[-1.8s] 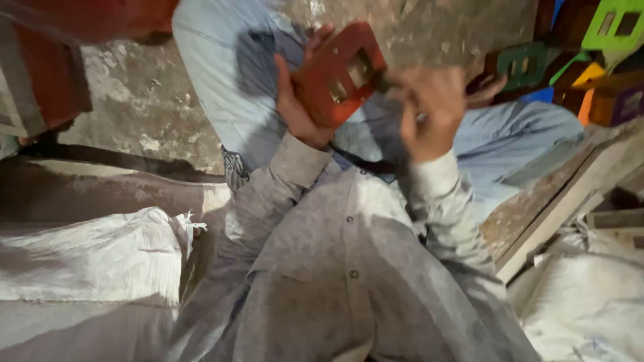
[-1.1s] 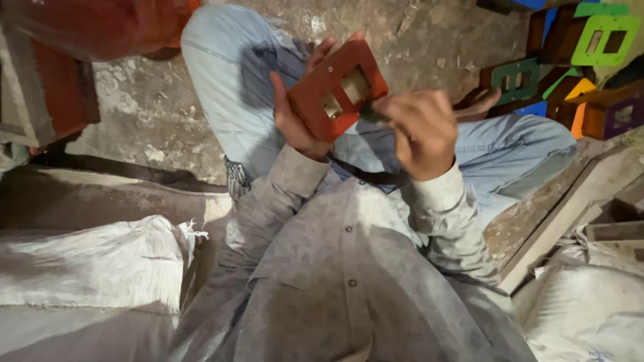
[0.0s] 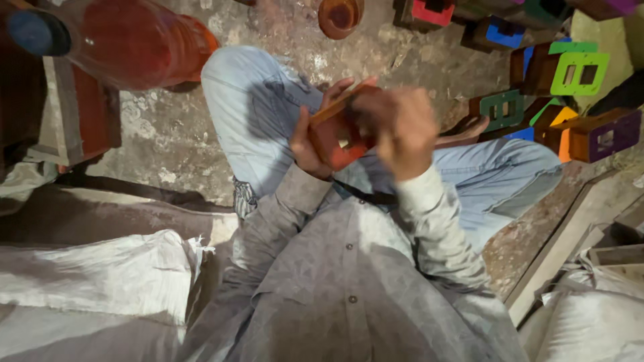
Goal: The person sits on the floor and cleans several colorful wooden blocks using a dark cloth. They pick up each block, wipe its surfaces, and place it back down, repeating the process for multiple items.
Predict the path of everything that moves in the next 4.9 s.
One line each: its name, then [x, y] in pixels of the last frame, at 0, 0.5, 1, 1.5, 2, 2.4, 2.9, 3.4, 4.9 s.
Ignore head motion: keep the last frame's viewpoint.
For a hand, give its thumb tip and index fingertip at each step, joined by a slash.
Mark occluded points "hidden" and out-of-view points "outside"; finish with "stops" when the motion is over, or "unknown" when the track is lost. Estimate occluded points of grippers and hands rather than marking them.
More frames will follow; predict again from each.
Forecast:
red-faced wooden block: [342, 131] [349, 125] [350, 120] [348, 122] [347, 127] [346, 125] [344, 123] [351, 119] [338, 119]
small dark cloth: [362, 111] [381, 106] [385, 86] [378, 143] [358, 128] [425, 132] [334, 172] [332, 150] [438, 134]
left hand: [299, 102]/[349, 79] [300, 106]/[347, 77] [304, 104]/[352, 81] [296, 101]/[346, 78] [300, 105]/[347, 83] [288, 101]/[343, 75] [282, 103]/[344, 77] [300, 105]/[348, 83] [270, 106]/[334, 85]
right hand: [378, 111]/[368, 96] [387, 116]/[380, 99] [395, 97]/[396, 81] [398, 149]/[387, 136] [378, 138]/[365, 121] [431, 139]/[430, 127] [361, 175]/[346, 164] [350, 157]/[337, 145] [447, 142]/[446, 131]

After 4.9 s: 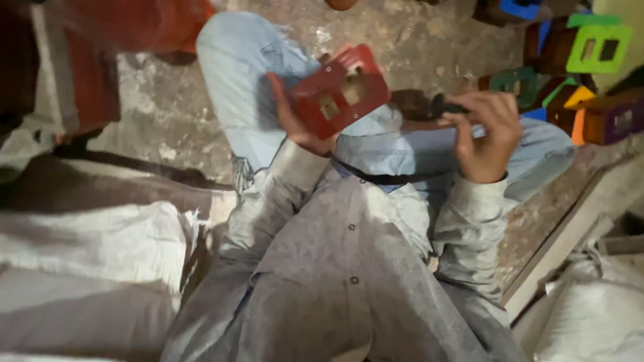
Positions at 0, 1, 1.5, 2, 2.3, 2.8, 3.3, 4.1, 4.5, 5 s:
red-faced wooden block: [340, 92] outside outside outside outside outside outside stops
left hand: [271, 78]/[337, 56] outside outside outside outside outside outside [606, 105]/[623, 76] [574, 86]/[635, 29] [555, 85]/[628, 18]
right hand: [453, 114]/[451, 102] [445, 114]/[449, 105] [442, 112]/[447, 103] [442, 112]/[447, 105] [445, 111]/[450, 102] [448, 114]/[452, 103] [450, 112]/[456, 103] [444, 127]/[447, 110] [423, 147]/[426, 130] [426, 137]/[430, 120]

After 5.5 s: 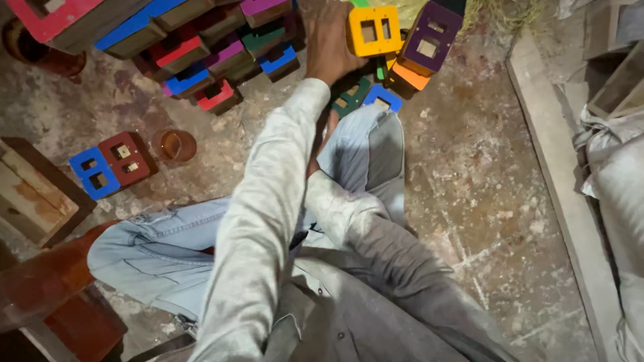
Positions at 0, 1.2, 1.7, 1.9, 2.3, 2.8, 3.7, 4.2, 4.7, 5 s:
yellow-faced wooden block: [374, 31] [187, 211] [183, 206] [185, 213] [180, 214] [175, 209] [166, 207] [173, 204] [181, 199] [181, 199]
small dark cloth: hidden [153, 211] [133, 205] [155, 222] [151, 212] [180, 213] [167, 216] [175, 220] [161, 255] [162, 236]
left hand: [368, 51]/[353, 4] [137, 225]/[179, 170] [139, 225]/[174, 176] [140, 226]/[175, 176] [130, 227]/[169, 175] [118, 217]/[159, 174] [116, 221]/[143, 180] [129, 219]/[149, 187] [133, 214]/[160, 176] [134, 212]/[159, 175]
right hand: [282, 177]/[274, 162] [170, 204]/[148, 203] [152, 212]/[134, 214] [165, 202]/[149, 206] [166, 199]/[144, 203] [196, 203]/[173, 210] [169, 236]/[184, 215] [195, 229]/[179, 225] [176, 257]/[160, 249] [182, 244]/[165, 237]

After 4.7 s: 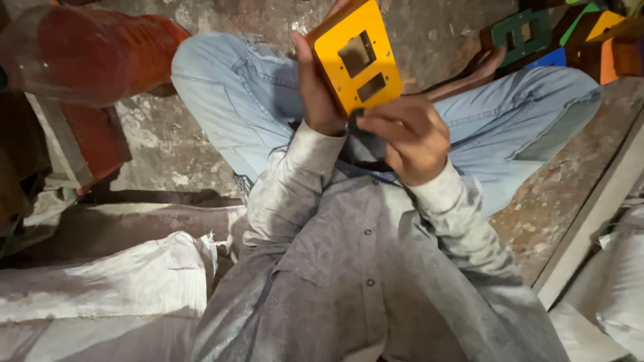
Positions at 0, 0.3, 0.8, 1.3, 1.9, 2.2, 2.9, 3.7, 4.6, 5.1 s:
yellow-faced wooden block: [356, 57] [361, 57] [372, 68] [374, 76] [368, 62] [363, 71] [358, 69] [351, 47] [314, 26] outside
small dark cloth: [357, 121] [358, 95] [368, 65] [367, 45] [373, 96] [373, 101] [387, 97] [393, 110] [490, 41] [474, 43]
left hand: [292, 38]/[344, 8] [297, 36]/[349, 7] [314, 34]/[376, 9] [326, 35]/[385, 15] [302, 33]/[366, 0] [290, 34]/outside [297, 16]/outside [282, 11]/outside outside outside
right hand: [376, 134]/[364, 113] [375, 119]/[369, 100] [392, 76]/[380, 67] [394, 58]/[382, 50] [395, 118]/[390, 90] [397, 98]/[389, 84] [414, 95]/[396, 84] [416, 123]/[406, 107] [500, 42]/[506, 26] [482, 49]/[484, 33]

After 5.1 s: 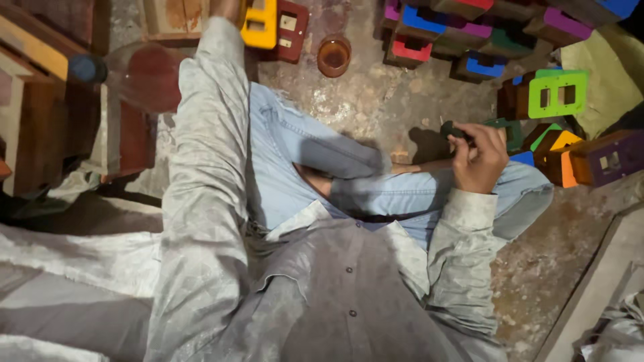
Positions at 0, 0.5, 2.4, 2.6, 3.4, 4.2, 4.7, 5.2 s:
yellow-faced wooden block: [259, 20] [260, 57] hidden [255, 23] stops
lime-green-faced wooden block: [557, 95] [557, 95] [557, 95] [557, 95] [571, 104] [497, 115] [403, 136] [392, 132]
small dark cloth: [452, 131] [451, 127] [449, 127] [456, 132] hidden hidden [409, 133] [408, 106]
left hand: outside [279, 27]/[265, 26] unknown
right hand: [459, 136]/[459, 125] [456, 133]/[457, 122] [452, 134]/[453, 125] [457, 135]/[460, 126] [431, 157]/[436, 152] [442, 143]/[443, 138] [429, 135]/[431, 127] [426, 110]/[420, 104]

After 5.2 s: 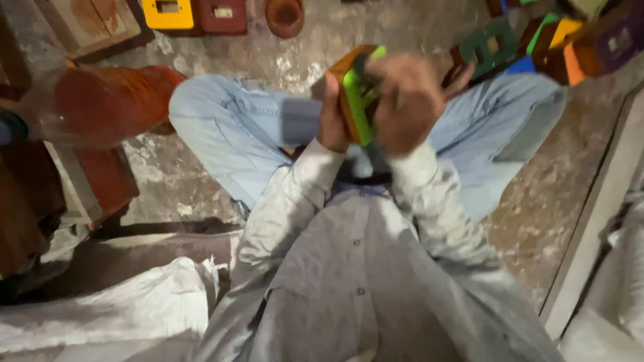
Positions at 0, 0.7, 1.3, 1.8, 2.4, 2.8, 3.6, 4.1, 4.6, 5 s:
lime-green-faced wooden block: [358, 94] [350, 88] [350, 88] [354, 88] [352, 86] [347, 84] [368, 100] [364, 97] [356, 100] [355, 99]
small dark cloth: [364, 66] [383, 107] [351, 135] [358, 133] [356, 131] [362, 117] [349, 100] [371, 88] [347, 119] [379, 91]
left hand: [325, 76]/[366, 63] [302, 74]/[347, 58] [297, 76]/[336, 56] [300, 76]/[345, 56] [299, 72]/[338, 54] [295, 71]/[329, 54] [326, 73]/[368, 74] [317, 75]/[364, 68] [306, 80]/[352, 58] [301, 75]/[360, 60]
right hand: [386, 66]/[377, 60] [401, 116]/[392, 101] [377, 135]/[368, 126] [381, 132]/[371, 125] [381, 127]/[372, 117] [379, 133]/[369, 121] [377, 112]/[361, 98] [387, 110]/[377, 98] [376, 128]/[368, 104] [402, 100]/[389, 89]

